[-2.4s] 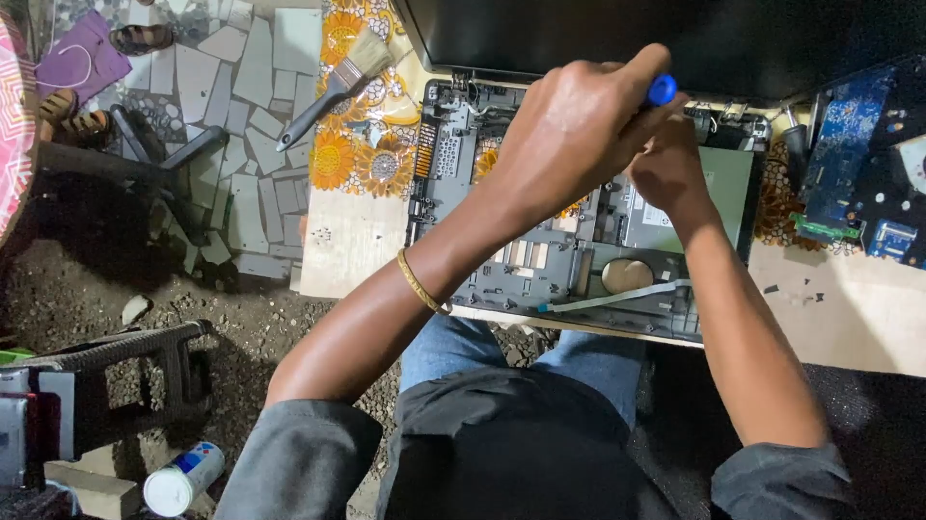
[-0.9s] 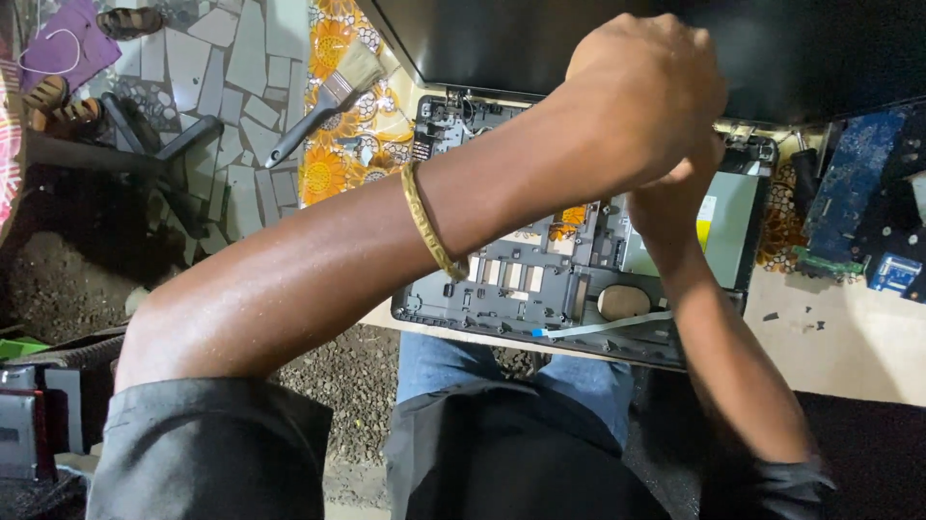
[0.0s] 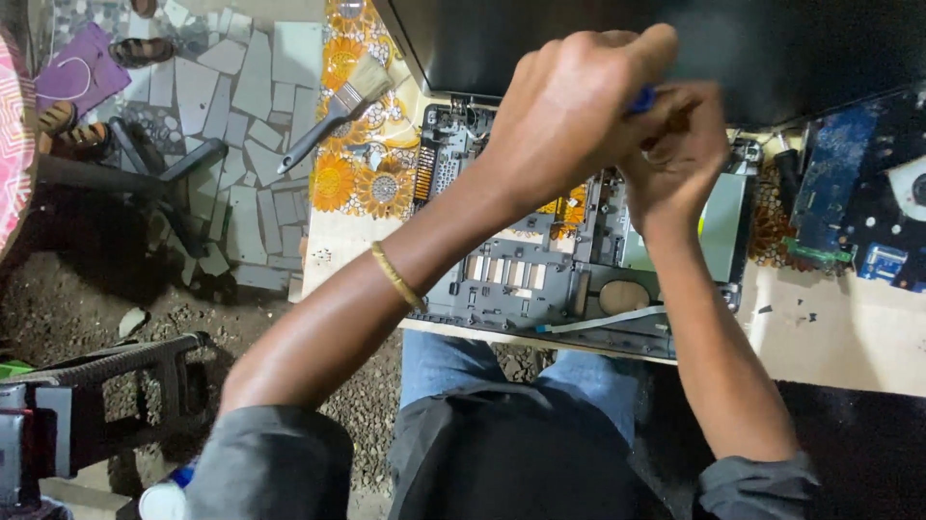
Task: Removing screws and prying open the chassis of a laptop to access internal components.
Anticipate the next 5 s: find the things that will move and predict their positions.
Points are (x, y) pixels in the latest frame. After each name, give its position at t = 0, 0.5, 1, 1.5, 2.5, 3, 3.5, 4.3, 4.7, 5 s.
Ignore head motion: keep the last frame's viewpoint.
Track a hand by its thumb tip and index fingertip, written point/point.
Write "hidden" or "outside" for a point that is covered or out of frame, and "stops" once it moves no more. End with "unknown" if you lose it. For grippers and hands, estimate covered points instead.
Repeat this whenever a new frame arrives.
screwdriver with blue cap: (638, 101) (638, 101) (634, 100) (623, 107) (621, 82) (625, 76) (639, 87) (680, 96) (683, 102) (682, 108)
left hand: (667, 107)/(635, 78) (627, 134)/(649, 103) (642, 127)/(636, 98) (634, 133)/(624, 108) (628, 112)/(602, 105) (631, 103)/(603, 97) (651, 110)/(617, 103) (686, 119)/(659, 104) (686, 123)/(672, 102) (668, 134)/(666, 127)
right hand: (606, 130)/(654, 109) (618, 133)/(631, 100) (612, 118)/(636, 98) (594, 138)/(610, 127) (593, 146)/(597, 129) (596, 143)/(597, 127) (601, 148)/(606, 132) (655, 145)/(657, 158) (666, 137)/(658, 143) (629, 148)/(636, 138)

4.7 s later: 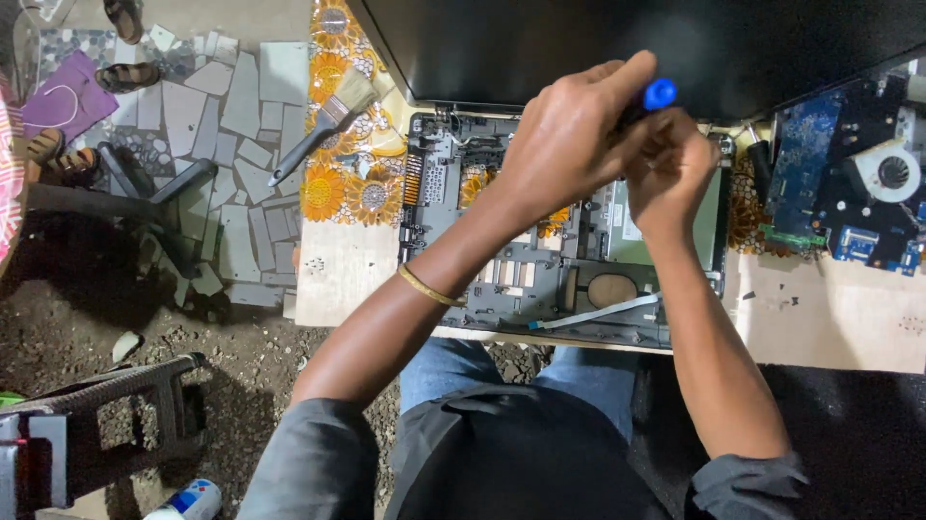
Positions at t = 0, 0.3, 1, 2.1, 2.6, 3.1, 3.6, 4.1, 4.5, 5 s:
screwdriver with blue cap: (650, 101) (649, 107) (624, 99) (606, 106) (619, 102) (592, 98) (391, 166) (416, 167) (522, 130) (556, 129)
left hand: (653, 121)/(638, 101) (636, 132)/(634, 125) (617, 130)/(601, 119) (620, 130)/(601, 126) (607, 131)/(597, 103) (623, 105)/(589, 101) (452, 151)/(430, 162) (462, 152)/(448, 156) (563, 131)/(523, 150) (592, 128)/(553, 140)
right hand: (637, 135)/(629, 141) (603, 147)/(609, 137) (598, 146)/(620, 111) (586, 149)/(590, 135) (590, 140)/(605, 133) (583, 166)/(616, 124) (559, 195)/(563, 196) (576, 191)/(586, 206) (559, 199)/(566, 210) (562, 201)/(567, 208)

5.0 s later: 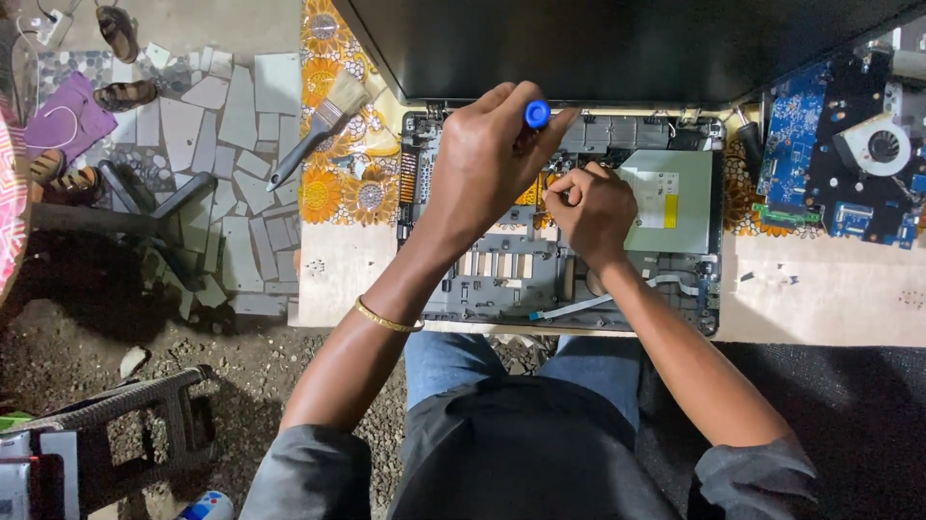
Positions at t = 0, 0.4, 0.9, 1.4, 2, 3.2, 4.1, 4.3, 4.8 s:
screwdriver with blue cap: (535, 118) (571, 134) (581, 87) (591, 92) (558, 85) (574, 105) (580, 92) (571, 88) (533, 99)
left hand: (570, 115)/(533, 129) (596, 134)/(569, 137) (604, 101)/(568, 91) (588, 121)/(569, 101) (576, 113)/(547, 106) (566, 129)/(572, 118) (577, 121)/(567, 112) (575, 112)/(553, 106) (560, 109)/(528, 107)
right hand: (552, 194)/(557, 201) (551, 192)/(566, 205) (561, 128)/(585, 105) (589, 123)/(593, 111) (535, 144)/(562, 112) (561, 144)/(565, 121) (564, 136)/(563, 108) (563, 139)/(562, 119) (545, 174)/(555, 179)

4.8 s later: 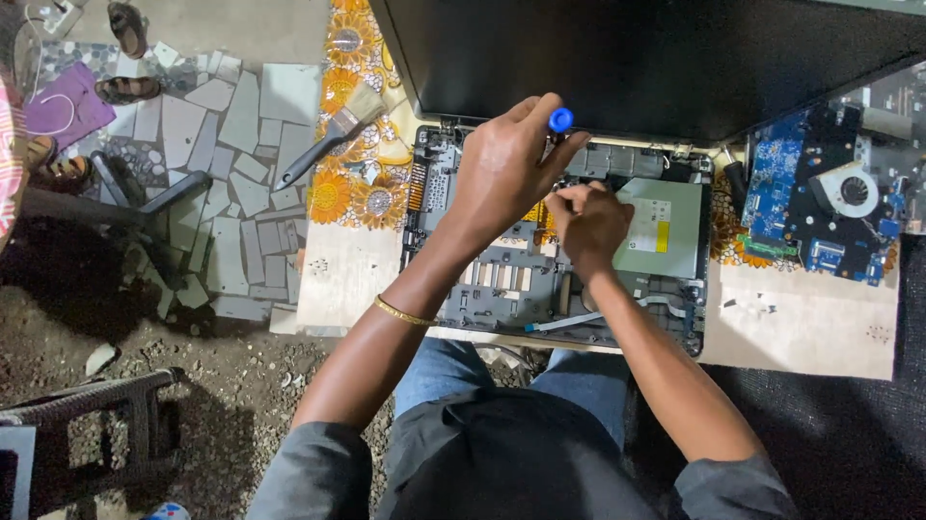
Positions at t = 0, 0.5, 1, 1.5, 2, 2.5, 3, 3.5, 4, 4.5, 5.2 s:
screwdriver with blue cap: (560, 126) (571, 126) (608, 114) (596, 101) (600, 124) (601, 113) (601, 126) (603, 128) (610, 124) (598, 130) (625, 126)
left hand: (583, 137)/(555, 132) (593, 137)/(563, 138) (619, 131)/(594, 113) (624, 111)/(595, 112) (601, 141)/(617, 111) (616, 129)/(611, 108) (612, 135)/(591, 114) (607, 154)/(611, 125) (597, 150)/(599, 132) (594, 153)/(585, 119) (612, 144)/(610, 126)
right hand: (551, 198)/(559, 204) (564, 197)/(568, 202) (600, 161)/(588, 156) (584, 148)/(577, 150) (574, 145)/(587, 117) (581, 147)/(587, 131) (618, 145)/(603, 141) (576, 155)/(589, 135) (581, 161)/(583, 154) (565, 170)/(576, 168) (593, 168)/(599, 165)

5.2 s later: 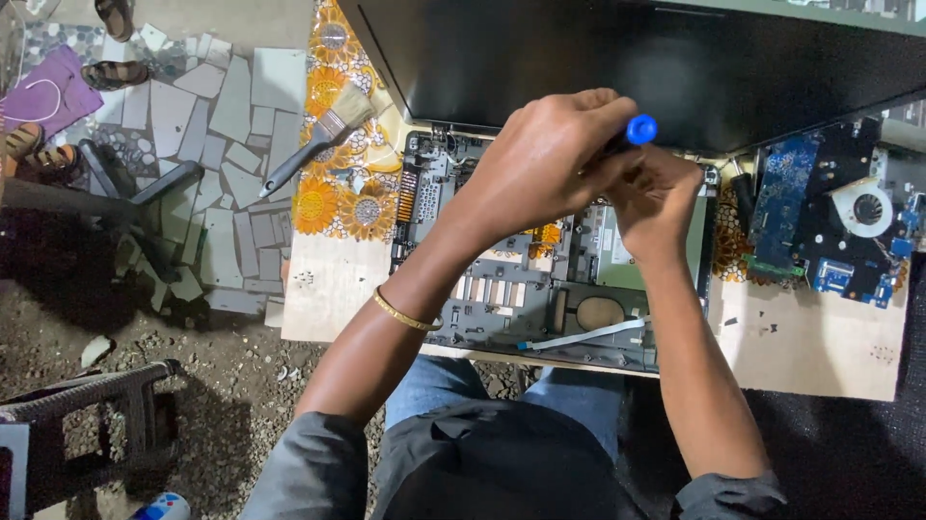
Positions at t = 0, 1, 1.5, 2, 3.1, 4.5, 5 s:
screwdriver with blue cap: (634, 136) (629, 135) (646, 160) (653, 177) (635, 139) (471, 246) (462, 257)
left hand: (618, 159)/(616, 140) (620, 157)/(622, 136) (634, 173)/(630, 161) (640, 192)/(630, 179) (619, 173)/(622, 149) (464, 258)/(453, 249) (447, 275)/(436, 266)
right hand: (597, 176)/(604, 174) (607, 169)/(608, 174) (621, 189)/(626, 193) (621, 203)/(628, 204) (608, 173)/(625, 155) (583, 178)/(587, 176) (570, 205)/(573, 202)

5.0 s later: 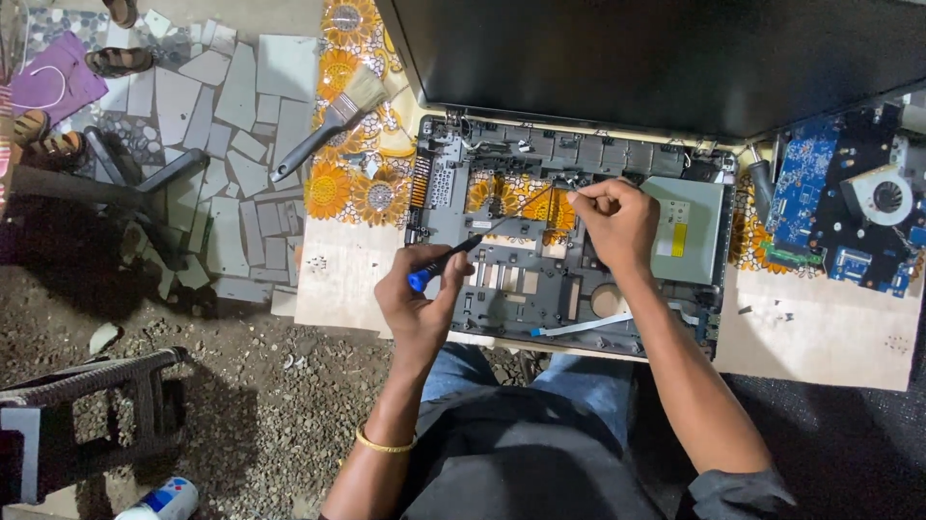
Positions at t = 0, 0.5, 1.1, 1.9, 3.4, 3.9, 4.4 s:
screwdriver with blue cap: (476, 240) (495, 243) (370, 284) (427, 300) (356, 308) (428, 293) (422, 290)
short black cable with connector: (569, 183) (593, 149) (568, 218) (610, 267) (337, 234) stops
left hand: (462, 258)/(450, 249) (488, 260)/(477, 253) (353, 305)/(352, 300) (463, 344)/(470, 334) (382, 341)/(385, 331) (436, 321)/(440, 314) (434, 314)/(440, 311)
right hand: (578, 194)/(581, 191) (604, 148)/(610, 150) (572, 226)/(580, 219) (628, 281)/(617, 269) (565, 465)/(572, 492) unknown

